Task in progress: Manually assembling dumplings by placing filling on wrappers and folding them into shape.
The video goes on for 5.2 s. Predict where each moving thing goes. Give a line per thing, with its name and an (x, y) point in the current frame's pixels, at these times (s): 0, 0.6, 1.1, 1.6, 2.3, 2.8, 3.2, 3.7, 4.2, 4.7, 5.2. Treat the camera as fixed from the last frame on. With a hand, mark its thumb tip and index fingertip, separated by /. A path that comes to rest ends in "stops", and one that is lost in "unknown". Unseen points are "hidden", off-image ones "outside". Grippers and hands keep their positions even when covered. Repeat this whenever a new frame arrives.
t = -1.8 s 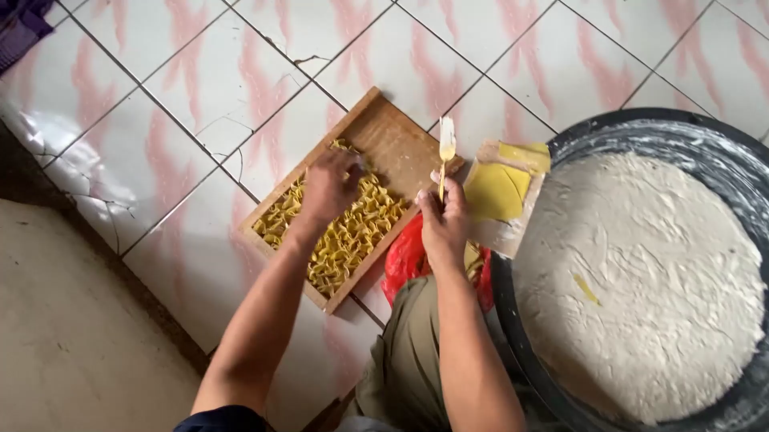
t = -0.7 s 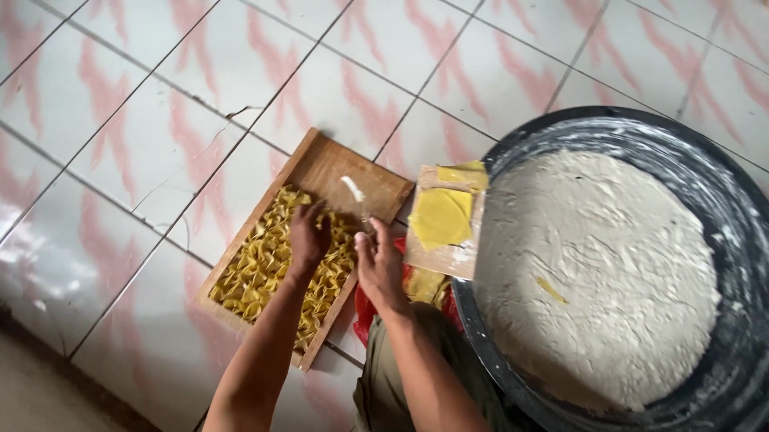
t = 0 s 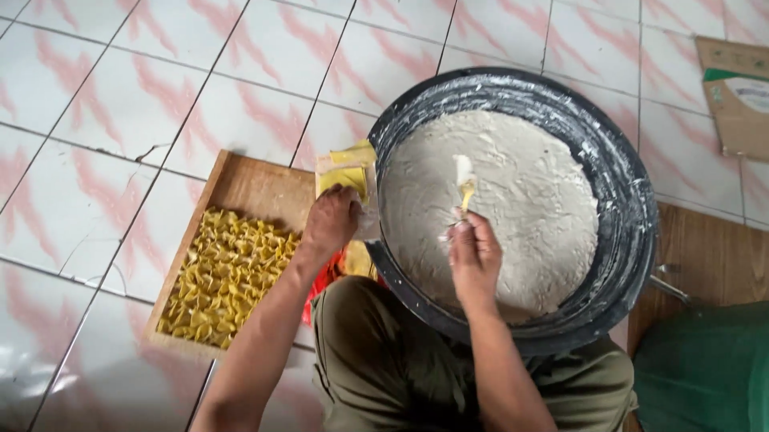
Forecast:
metal fork: (466, 194) hidden hidden hidden (450, 294) (472, 301) (470, 308) (463, 272) (474, 260) (461, 292) (455, 303)
yellow dumpling wrapper: (342, 182) (387, 233) (383, 233) (379, 241) (378, 244) (381, 246) (375, 251) (394, 245) (423, 228) (416, 233) (397, 234)
left hand: (356, 206)/(354, 205) (378, 220)/(381, 213) (370, 219)/(376, 216) (368, 223)/(373, 221) (368, 229)/(374, 226) (370, 230)/(376, 227) (362, 233)/(367, 230) (379, 234)/(387, 228) (396, 218)/(412, 214) (403, 217)/(412, 214) (387, 217)/(393, 213)
right hand: (464, 225)/(457, 212) (464, 291)/(455, 290) (451, 298)/(439, 288) (461, 290)/(455, 291) (473, 291)/(464, 302) (505, 310)/(474, 300) (485, 308)/(472, 306) (492, 296)/(480, 279) (491, 293)/(484, 274) (484, 302)/(465, 292) (474, 303)/(460, 299)

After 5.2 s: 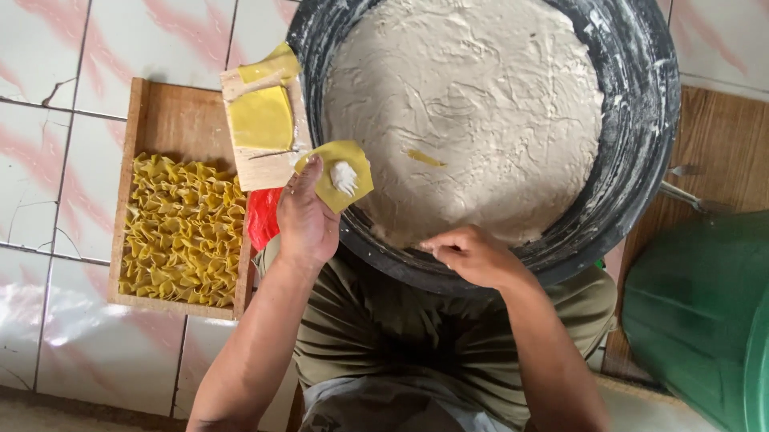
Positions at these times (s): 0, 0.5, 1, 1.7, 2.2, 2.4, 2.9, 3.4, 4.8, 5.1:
metal fork: (416, 247) (402, 214) (436, 210) (461, 216) (392, 215) (352, 200) (150, 165) (178, 203) (243, 169) (359, 108)
yellow dumpling wrapper: (338, 174) (372, 188) (375, 216) (376, 226) (336, 240) (294, 245) (132, 235) hidden hidden hidden
yellow dumpling wrapper: (261, 118) (261, 118) (261, 118) (261, 118) (261, 118) (261, 118) (261, 118) (261, 118) (261, 118) (277, 117)
left hand: (315, 157)/(326, 148) (333, 171)/(360, 163) (356, 192)/(377, 191) (360, 242)/(359, 233) (317, 251)/(314, 250) (274, 258)/(267, 233) (124, 233)/(139, 230) (165, 166)/(166, 160) (238, 133)/(235, 123) (293, 144)/(286, 133)
right hand: (436, 246)/(423, 241) (415, 244)/(413, 228) (404, 224)/(403, 211) (402, 228)/(401, 217) (354, 238)/(361, 212) (320, 233)/(326, 194) (169, 202)/(163, 145) (190, 230)/(183, 211) (250, 202)/(249, 180) (351, 148)/(352, 135)

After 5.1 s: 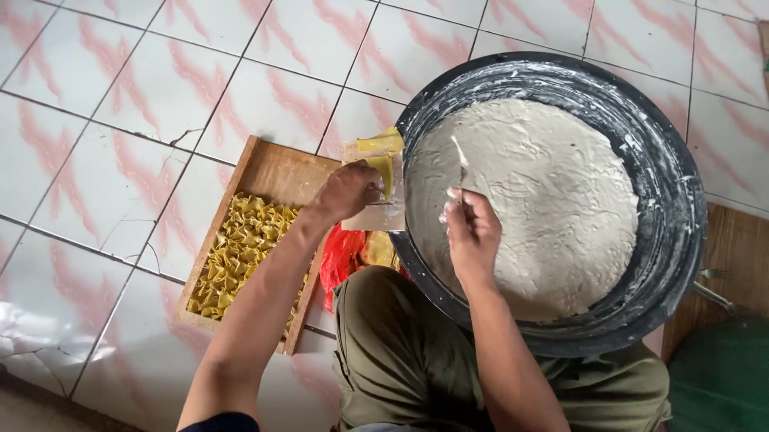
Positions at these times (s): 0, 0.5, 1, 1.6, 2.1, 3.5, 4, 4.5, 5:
metal fork: (463, 175) (408, 171) (455, 193) (514, 311) (510, 309) (567, 289) (592, 302) (602, 309) (567, 310)
yellow dumpling wrapper: (379, 175) (382, 181) (350, 170) (482, 238) (471, 240) (505, 258) (522, 300) (535, 307) (521, 309)
left hand: (379, 199)/(376, 189) (362, 184)/(364, 181) (307, 152)/(330, 148) (435, 217)/(455, 221) (423, 222)/(438, 222) (479, 230)/(487, 236) (508, 337)/(508, 275) (502, 310)/(506, 285) (507, 309)/(506, 303)
right hand: (451, 204)/(451, 194) (407, 193)/(401, 188) (465, 221)/(454, 210) (536, 332)/(525, 324) (528, 329)/(519, 324) (525, 289)/(545, 267) (538, 307)/(552, 290) (552, 311)/(557, 301) (517, 313)/(530, 296)

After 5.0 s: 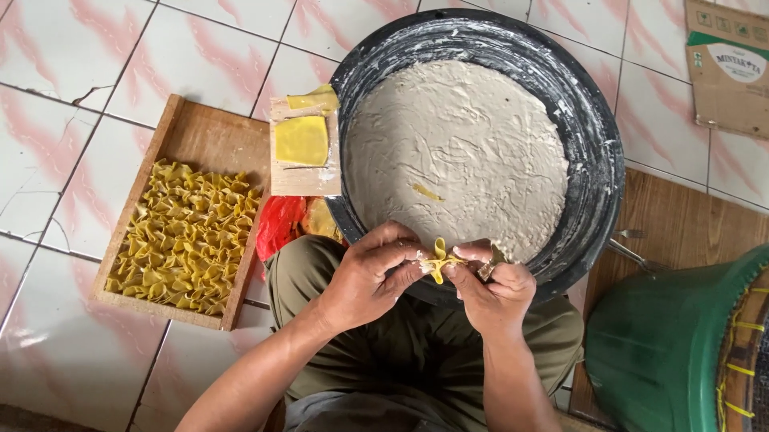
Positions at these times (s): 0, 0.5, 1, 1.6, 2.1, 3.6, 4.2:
metal fork: (491, 264) (381, 216) (228, 220) (222, 221) (218, 218) (399, 168) (321, 110)
yellow dumpling wrapper: (440, 260) (331, 248) hidden hidden hidden hidden hidden
left hand: (429, 262)/(429, 257) (317, 259)/(337, 245) (200, 169)/(204, 166) (256, 191)/(256, 191) (255, 195)/(256, 195) (298, 154)/(301, 151) (263, 135)/(263, 126)
right hand: (446, 269)/(458, 253) (361, 254)/(374, 215) (228, 230)/(228, 230) (235, 233)/(226, 228) (229, 229)/(219, 223) (384, 201)/(382, 191) (306, 143)/(317, 151)

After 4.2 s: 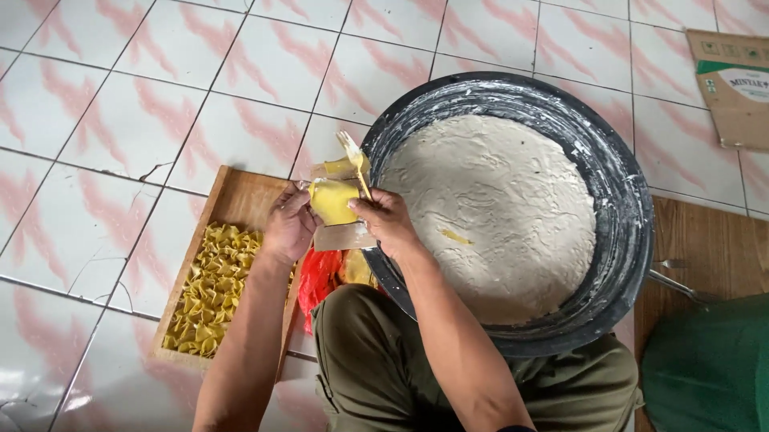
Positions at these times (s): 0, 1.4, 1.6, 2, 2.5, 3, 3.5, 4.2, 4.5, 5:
metal fork: (359, 172) (376, 178) (386, 176) (465, 282) (478, 305) (483, 313) (473, 266) (500, 302) (473, 300) (484, 285)
yellow dumpling wrapper: (334, 200) (304, 199) (297, 197) (354, 224) (413, 235) (404, 239) (445, 254) (436, 228) (430, 238) (423, 243)
left hand: (308, 196)/(308, 188) (274, 197)/(285, 200) (291, 192)/(286, 199) (340, 219)/(345, 216) (394, 218)/(401, 214) (381, 221)/(390, 215) (417, 240)/(435, 238) (413, 210)/(425, 211) (405, 221)/(418, 221) (397, 230)/(411, 228)
right hand: (347, 201)/(357, 207) (372, 210)/(366, 206) (380, 208)/(383, 198) (488, 287)/(476, 286) (501, 326)/(487, 313) (493, 313)/(488, 322) (493, 306)/(491, 284) (525, 313)/(509, 308) (494, 315)/(482, 306) (516, 308)/(504, 295)

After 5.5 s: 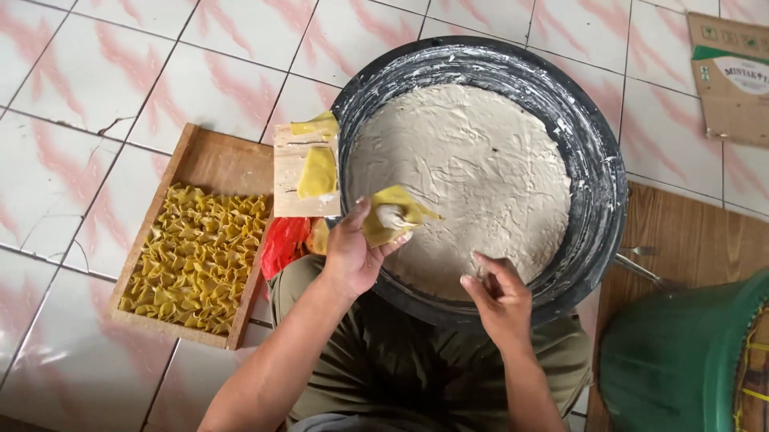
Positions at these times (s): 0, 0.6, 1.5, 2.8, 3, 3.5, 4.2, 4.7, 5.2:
metal fork: (483, 276) (516, 231) (467, 227) (232, 266) (230, 266) (228, 262) (304, 244) (434, 194) (345, 157)
yellow dumpling wrapper: (392, 215) (425, 243) (393, 259) hidden hidden hidden hidden hidden hidden
left hand: (362, 197)/(385, 201) (423, 287)/(421, 233) (381, 260)/(385, 235) (271, 201)/(273, 203) (267, 204)/(271, 210) (266, 209)/(272, 183) (245, 178)/(241, 165) (326, 194)/(326, 190) (293, 172)/(298, 177)
right hand: (466, 278)/(474, 255) (455, 250)/(467, 230) (404, 260)/(421, 230) (230, 272)/(227, 272) (228, 272)/(223, 272) (227, 273)/(236, 278) (299, 268)/(287, 257) (417, 217)/(408, 211) (332, 191)/(332, 182)

